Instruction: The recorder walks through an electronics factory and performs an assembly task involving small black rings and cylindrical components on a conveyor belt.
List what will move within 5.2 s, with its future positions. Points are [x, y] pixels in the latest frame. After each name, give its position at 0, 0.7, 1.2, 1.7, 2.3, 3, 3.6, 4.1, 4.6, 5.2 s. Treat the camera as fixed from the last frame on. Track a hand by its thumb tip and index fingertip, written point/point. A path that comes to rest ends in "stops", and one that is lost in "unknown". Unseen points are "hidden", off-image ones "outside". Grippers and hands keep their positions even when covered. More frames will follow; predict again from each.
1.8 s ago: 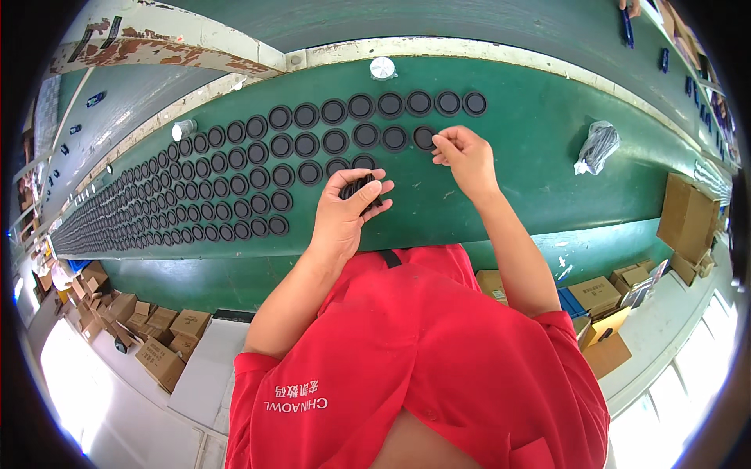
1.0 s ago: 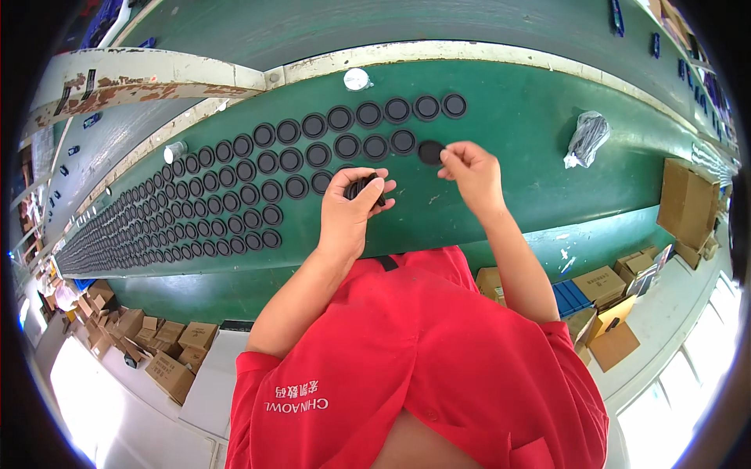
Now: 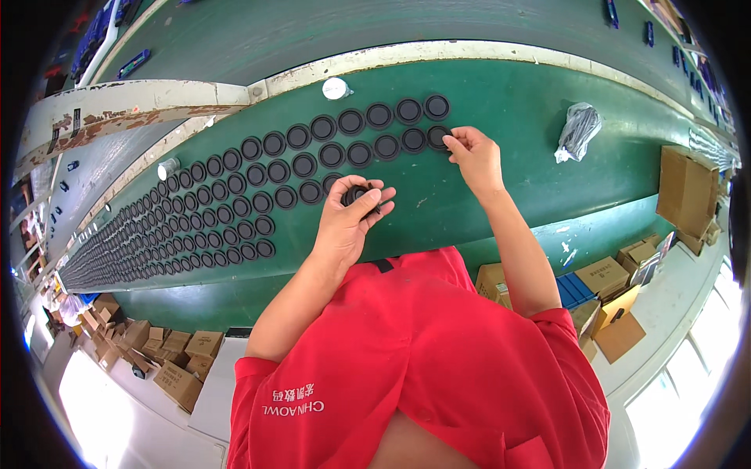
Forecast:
black round cap: hidden [322, 265] [289, 218] [284, 224] stops
black round cap: hidden hidden hidden hidden [319, 197] [306, 217] stops
black round cap: hidden hidden hidden hidden hidden [307, 254] [332, 209] stops
black round cap: hidden hidden hidden hidden hidden hidden hidden [332, 251] [366, 179] [360, 183]
short stack of black caps: [359, 199] [314, 264] [270, 270] [302, 269] [267, 279] [301, 256] [305, 254] [325, 249] [327, 238] [345, 235]
left hand: [373, 187]/[365, 182] [325, 251]/[321, 252] [270, 257]/[268, 259] [294, 252]/[298, 253] [266, 273]/[264, 265] [301, 250]/[305, 236] [307, 247]/[306, 238] [325, 245]/[326, 231] [326, 230]/[325, 219] [351, 226]/[354, 215]
right hand: [446, 140]/[450, 138] [335, 257]/[339, 254] [303, 211]/[309, 211] [304, 262]/[301, 249] [323, 197]/[330, 195] [311, 257]/[317, 245] [340, 219]/[349, 204] [339, 247]/[342, 245] [376, 178]/[380, 175] [384, 211]/[383, 207]

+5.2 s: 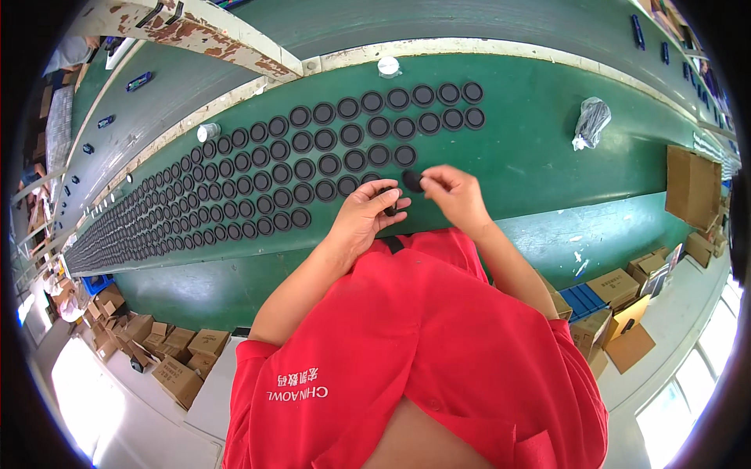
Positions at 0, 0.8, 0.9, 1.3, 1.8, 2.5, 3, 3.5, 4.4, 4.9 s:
black round cap: [413, 181] [406, 167] [406, 167] [404, 175] [395, 182] [389, 187] stops
black round cap: hidden hidden hidden hidden hidden [339, 236] [324, 215] stops
black round cap: hidden hidden hidden hidden hidden hidden hidden [340, 248] [345, 209] [345, 209]
short stack of black caps: [388, 202] [394, 198] [388, 202] [362, 214] [345, 226] [322, 243] [322, 258] [340, 255] [344, 244] [356, 244]
left hand: [396, 191]/[397, 184] [403, 187]/[398, 185] [395, 190]/[390, 189] [359, 197]/[363, 197] [344, 217]/[345, 210] [318, 237]/[316, 234] [310, 247]/[311, 248] [334, 238]/[337, 241] [334, 231]/[347, 225] [352, 240]/[352, 224]
right hand: [426, 181]/[424, 179] [421, 179]/[433, 160] [416, 180]/[426, 160] [408, 183]/[412, 173] [399, 193]/[401, 182] [347, 230]/[351, 230] [335, 224]/[346, 213] [348, 247]/[353, 244] [377, 217]/[378, 210] [367, 248]/[378, 233]

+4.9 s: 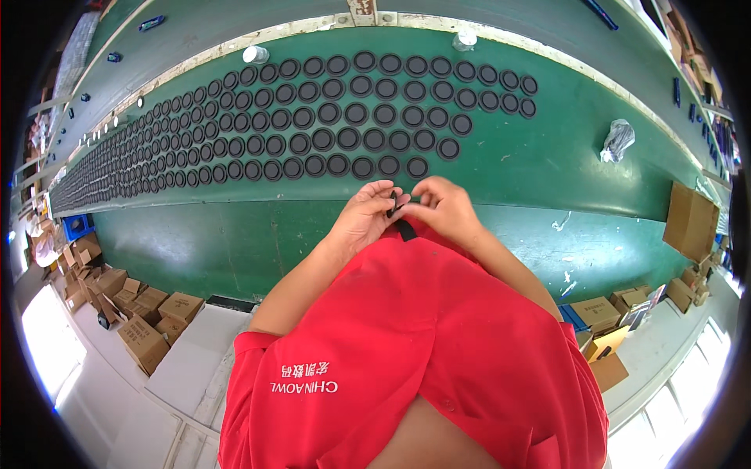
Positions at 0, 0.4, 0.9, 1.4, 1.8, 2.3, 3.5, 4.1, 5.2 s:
black round cap: hidden [413, 205] [422, 202] [442, 176] stops
black round cap: hidden hidden hidden hidden [432, 193] [483, 129] stops
short stack of black caps: [392, 205] [407, 202] [416, 197] [407, 191] [422, 189] [425, 179] [509, 128] stops
clear plastic bag: [617, 140] [617, 140] [617, 140] [617, 140] [617, 140] [617, 140] [616, 142] [610, 129] [619, 202]
tall stack of black caps: [618, 138] [618, 138] [618, 138] [618, 138] [618, 138] [618, 138] [617, 140] [610, 130] [614, 204]
left hand: [391, 198]/[393, 183] [409, 195]/[404, 187] [416, 195]/[416, 194] [408, 185]/[408, 188] [422, 187]/[424, 189] [420, 176]/[421, 180] [469, 157]/[471, 151] [603, 147]/[617, 124] [630, 203]/[618, 174]
right hand: [406, 210]/[419, 197] [420, 206]/[417, 203] [430, 202]/[429, 199] [451, 176]/[451, 178] [436, 192]/[436, 190] [491, 129]/[492, 132] [601, 151]/[608, 148] [603, 179]/[599, 171] [642, 175]/[640, 177]

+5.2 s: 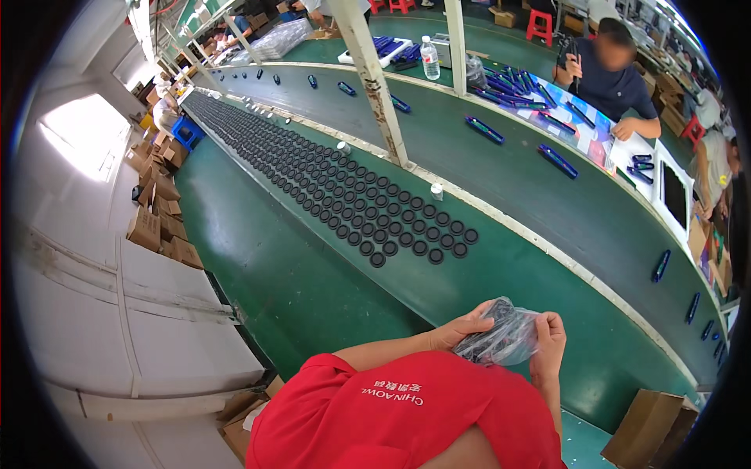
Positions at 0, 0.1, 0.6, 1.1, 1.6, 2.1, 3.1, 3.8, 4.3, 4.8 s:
clear plastic bag: [500, 334] [486, 332] [443, 334] [443, 342] [430, 334] [425, 350] [453, 341] [496, 345] [477, 360] [499, 374]
tall stack of black caps: [493, 333] [479, 331] [431, 333] [434, 345] [426, 317] [436, 343] [456, 348] [519, 330] [493, 343] [501, 374]
left hand: [492, 316]/[505, 305] [484, 314]/[496, 299] [442, 304]/[465, 307] [462, 307]/[473, 343] [439, 288]/[451, 315] [446, 315]/[464, 329] [461, 333]/[472, 321] [454, 330]/[449, 331] [486, 362]/[500, 315] [498, 366]/[510, 353]
right hand: [540, 317]/[537, 319] [516, 315]/[517, 314] [487, 313]/[484, 319] [481, 290]/[479, 298] [474, 331]/[469, 321] [423, 374]/[454, 318] [443, 360]/[461, 329] [532, 343]/[521, 317] [477, 353]/[491, 321] [479, 373]/[516, 343]

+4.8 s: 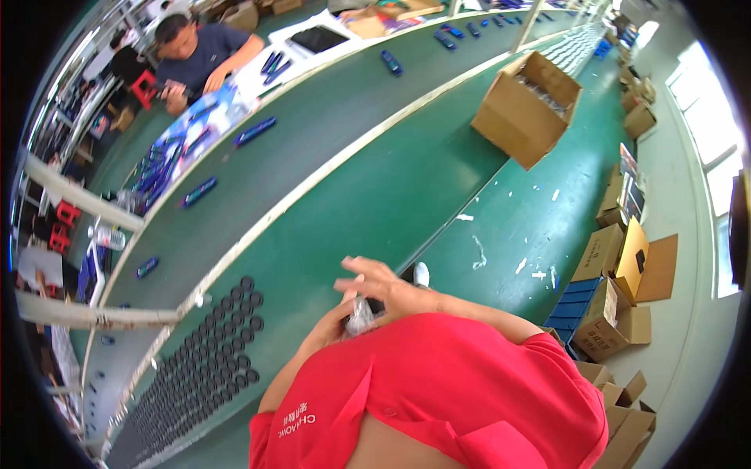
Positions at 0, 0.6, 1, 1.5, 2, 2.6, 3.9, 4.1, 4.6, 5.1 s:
clear plastic bag: [360, 317] [478, 207] [518, 165] hidden hidden hidden hidden hidden hidden hidden
tall stack of black caps: [364, 312] [445, 215] [453, 188] [446, 186] [430, 181] [372, 329] [276, 361] [257, 368] [255, 378] [269, 374]
black round cap: hidden hidden hidden hidden hidden hidden hidden hidden [249, 368] [275, 319]
left hand: [362, 307]/[362, 282] [425, 197]/[448, 200] [434, 170]/[453, 178] [423, 171]/[443, 170] [397, 172]/[420, 162] [327, 325]/[359, 301] [259, 350]/[274, 335] [241, 355]/[263, 348] [252, 371]/[263, 367] [262, 367]/[273, 359]
right hand: [365, 326]/[340, 286] [481, 197]/[469, 198] [532, 151]/[527, 157] [518, 104]/[509, 101] [466, 200]/[434, 179] [390, 320]/[372, 351] [273, 345]/[266, 337] [259, 357]/[251, 348] [255, 367]/[252, 363] [281, 312]/[282, 312]

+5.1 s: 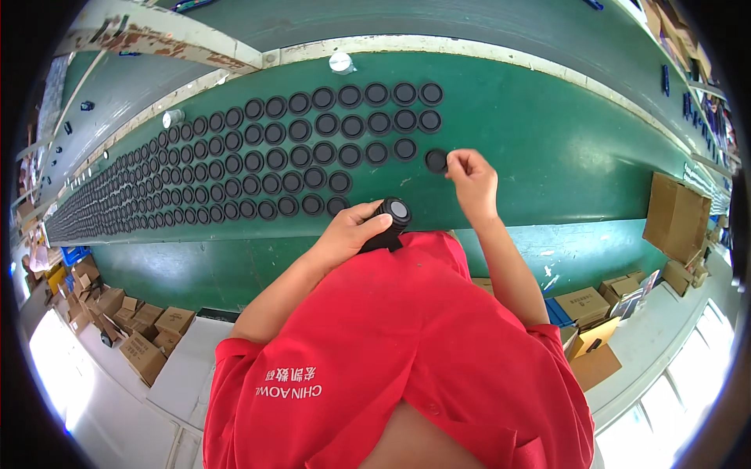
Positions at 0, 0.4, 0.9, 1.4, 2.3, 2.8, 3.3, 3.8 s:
tall stack of black caps: [385, 226] [396, 224] [388, 225] [362, 234] [348, 241] stops
black round cap: hidden hidden [403, 212] [376, 220] [363, 180] stops
black round cap: hidden hidden hidden hidden [357, 221] [392, 176] stops
left hand: [388, 215]/[398, 207] [398, 211]/[408, 201] [399, 213]/[406, 212] [372, 222]/[381, 218] [349, 222]/[364, 225] [356, 216]/[370, 218] [353, 220]/[368, 219] [357, 224]/[371, 223]
right hand: [451, 158]/[449, 159] [446, 149]/[449, 141] [411, 222]/[412, 206] [387, 223]/[385, 218] [376, 237]/[363, 222] [403, 180]/[410, 171] [372, 195]/[373, 169] [365, 232]/[365, 222]

